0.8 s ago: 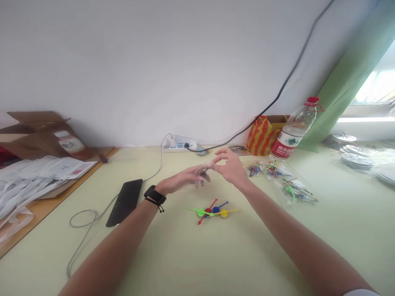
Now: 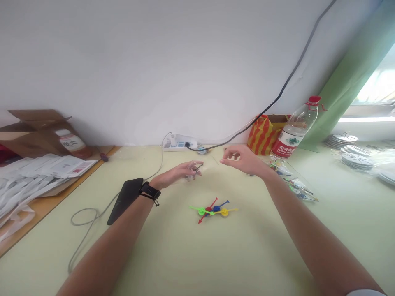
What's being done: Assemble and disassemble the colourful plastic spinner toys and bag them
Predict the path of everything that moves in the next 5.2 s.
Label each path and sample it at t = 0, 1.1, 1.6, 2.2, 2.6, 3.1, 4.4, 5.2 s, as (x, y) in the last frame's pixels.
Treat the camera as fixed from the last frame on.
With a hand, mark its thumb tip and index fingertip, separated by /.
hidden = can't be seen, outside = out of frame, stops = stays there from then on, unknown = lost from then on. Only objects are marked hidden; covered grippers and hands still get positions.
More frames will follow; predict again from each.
black plastic spinner arrow: (196, 169) hidden (205, 177) (205, 176) (195, 167) (194, 167) hidden (202, 168)
red plastic spinner arrow: (208, 210) (227, 148) (204, 173) (203, 173) hidden hidden hidden hidden
green plastic spinner arrow: (201, 211) (201, 211) (201, 211) (201, 211) (201, 211) (198, 205) (202, 174) (204, 175)
clear plastic bag: (197, 172) hidden (204, 178) (204, 178) (198, 167) (197, 166) (204, 175) (206, 176)
right hand: (220, 164)/(224, 166) (239, 146)/(238, 144) (219, 163)/(216, 166) (218, 162)/(213, 163) (219, 162)/(215, 163) (200, 201)/(198, 205) (207, 168)/(211, 170) (224, 157)/(219, 157)

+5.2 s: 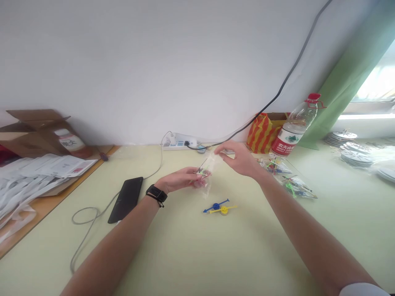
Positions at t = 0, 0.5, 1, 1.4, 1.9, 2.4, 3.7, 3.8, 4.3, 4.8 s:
black plastic spinner arrow: (201, 167) (200, 161) (206, 168) (211, 173) (213, 176) (213, 175) hidden hidden hidden hidden
green plastic spinner arrow: (203, 173) (203, 166) (212, 176) (212, 176) (215, 179) (212, 178) hidden hidden hidden (214, 182)
blue plastic spinner arrow: (216, 206) (216, 206) (211, 194) (219, 158) (224, 152) (222, 162) (210, 175) (209, 175) (210, 177) hidden
yellow plastic spinner arrow: (224, 210) (224, 210) (218, 196) (225, 155) (226, 150) (224, 159) (208, 171) (207, 171) (207, 175) (206, 175)
clear plastic bag: (206, 174) (202, 162) (208, 175) (210, 173) (212, 176) (211, 175) (208, 176) (208, 176) (209, 177) (211, 179)
left hand: (204, 174)/(211, 176) (207, 174)/(205, 165) (215, 184)/(214, 175) (214, 183)/(212, 172) (214, 185)/(214, 173) (213, 183)/(213, 173) (211, 182)/(206, 181) (211, 182)/(206, 181) (215, 184)/(214, 174) (215, 180)/(217, 177)
right hand: (223, 155)/(218, 155) (226, 214)/(222, 203) (224, 193)/(221, 201) (231, 156)/(233, 163) (234, 149)/(234, 158) (231, 159)/(231, 166) (214, 165)/(212, 170) (212, 165)/(211, 168) (218, 168)/(219, 171) (211, 173)/(211, 172)

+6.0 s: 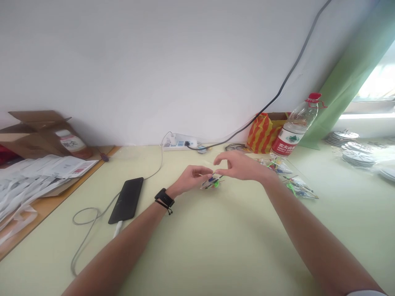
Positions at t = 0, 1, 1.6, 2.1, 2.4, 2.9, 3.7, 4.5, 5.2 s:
black plastic spinner arrow: (212, 183) (204, 182) (205, 187) (204, 183) (204, 182) (205, 179) stops
red plastic spinner arrow: hidden hidden (205, 193) (203, 190) (203, 188) (203, 184) stops
green plastic spinner arrow: (217, 183) (208, 184) (209, 190) (206, 186) (207, 185) (207, 181) stops
blue plastic spinner arrow: (212, 179) (204, 178) (205, 182) (202, 179) (201, 179) (202, 175) stops
clear plastic bag: (212, 182) (203, 180) (205, 185) (203, 182) (203, 180) (204, 176) stops
left hand: (212, 177)/(215, 175) (204, 164)/(205, 165) (206, 167)/(208, 168) (201, 166)/(202, 164) (198, 164)/(198, 161) (197, 162)/(197, 160) (195, 164)/(197, 164) (198, 164)/(196, 166) (198, 166)/(198, 165)
right hand: (217, 174)/(217, 170) (212, 170)/(210, 161) (209, 175)/(211, 177) (210, 171)/(210, 171) (212, 164)/(210, 161) (214, 163)/(212, 159) (216, 164)/(212, 163) (212, 163)/(211, 165) (212, 165)/(211, 164)

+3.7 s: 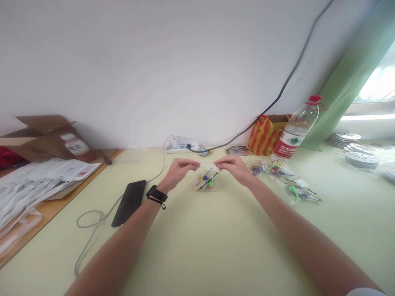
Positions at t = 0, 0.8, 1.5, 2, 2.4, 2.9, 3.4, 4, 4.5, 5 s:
black plastic spinner arrow: (209, 181) (207, 182) (206, 180) (207, 177) (207, 178) (208, 182) (209, 183) (233, 187) hidden hidden
red plastic spinner arrow: (208, 186) (207, 188) (205, 187) (206, 187) (207, 187) (208, 187) (210, 191) (234, 197) hidden hidden
green plastic spinner arrow: (211, 183) (210, 184) (208, 182) (210, 179) (209, 182) (212, 184) (215, 185) (239, 190) hidden hidden
blue plastic spinner arrow: (206, 178) (204, 179) (203, 177) (205, 174) (204, 176) (207, 178) (208, 176) (229, 180) hidden hidden
yellow plastic spinner arrow: (201, 178) (199, 179) (198, 177) hidden hidden hidden (199, 176) (219, 178) hidden hidden
clear plastic bag: (207, 178) (206, 180) (205, 179) (207, 176) (206, 179) (209, 182) (209, 181) (232, 184) (281, 192) (281, 192)
left hand: (198, 167)/(200, 166) (200, 166)/(199, 168) (200, 168)/(200, 167) (199, 169)/(199, 169) (203, 170)/(203, 171) (208, 171)/(208, 174) (202, 163)/(199, 169) (201, 165)/(193, 173) unknown
right hand: (218, 166)/(215, 165) (214, 165)/(213, 167) (214, 167)/(213, 166) (219, 167)/(215, 166) (215, 170)/(214, 171) (208, 171)/(214, 177) (217, 166)/(237, 170) (242, 167)/(245, 172) (247, 179)/(255, 177) (237, 166)/(231, 163)

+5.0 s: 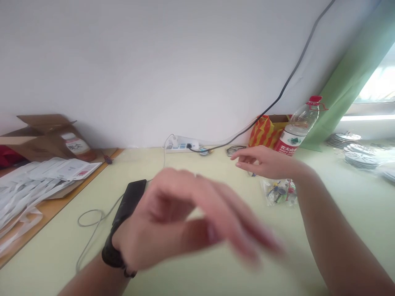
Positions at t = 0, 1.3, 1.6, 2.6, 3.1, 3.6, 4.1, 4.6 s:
clear plastic bag: (257, 169) (257, 169) (257, 169) (257, 169) (257, 169) (257, 169) (248, 172) (213, 183)
blue plastic spinner arrow: hidden hidden hidden hidden hidden hidden (249, 174) (215, 186)
left hand: (205, 249)/(224, 228) (234, 185)/(232, 174) (249, 214)/(239, 205) (269, 238)/(256, 214) (286, 266)/(298, 245) (223, 175)/(225, 166) (209, 183)/(208, 171) (213, 189)/(209, 172)

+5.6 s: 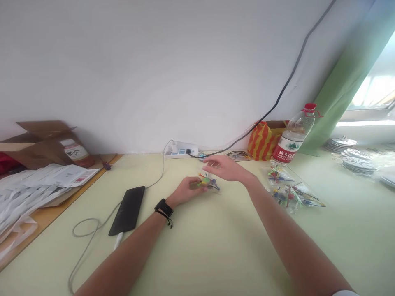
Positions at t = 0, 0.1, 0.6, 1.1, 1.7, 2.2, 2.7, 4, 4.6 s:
clear plastic bag: (207, 180) (208, 180) (207, 168) (232, 171) (234, 160) (237, 157) stops
blue plastic spinner arrow: (214, 183) (214, 183) (212, 188) (211, 199) (218, 211) stops
red plastic spinner arrow: hidden hidden hidden (211, 193) (218, 204) stops
white plastic spinner arrow: hidden hidden hidden (200, 195) (201, 198) (193, 212) stops
green plastic spinner arrow: (206, 181) (207, 182) (203, 188) (200, 197) (193, 195) (188, 199) (186, 187) (183, 186) hidden
yellow plastic spinner arrow: (202, 183) (202, 184) (199, 189) (201, 191) (197, 192) (193, 194) (188, 185) (211, 196) (213, 193)
black plastic spinner arrow: hidden hidden hidden (212, 194) (210, 192) hidden hidden (220, 196) (214, 178)
left hand: (209, 188)/(210, 186) (209, 190)/(209, 186) (211, 195)/(211, 189) (207, 204)/(208, 189) (201, 195)/(203, 189) (189, 189)/(195, 185) (183, 183)/(185, 178) (180, 185)/(185, 183) (185, 181)/(188, 179)
right hand: (205, 169)/(206, 169) (204, 169)/(207, 175) (211, 153)/(210, 158) (239, 158)/(238, 157) (227, 164)/(227, 160) (201, 194)/(199, 194) (186, 192)/(186, 190) (219, 198)/(217, 194) (207, 177)/(211, 178)

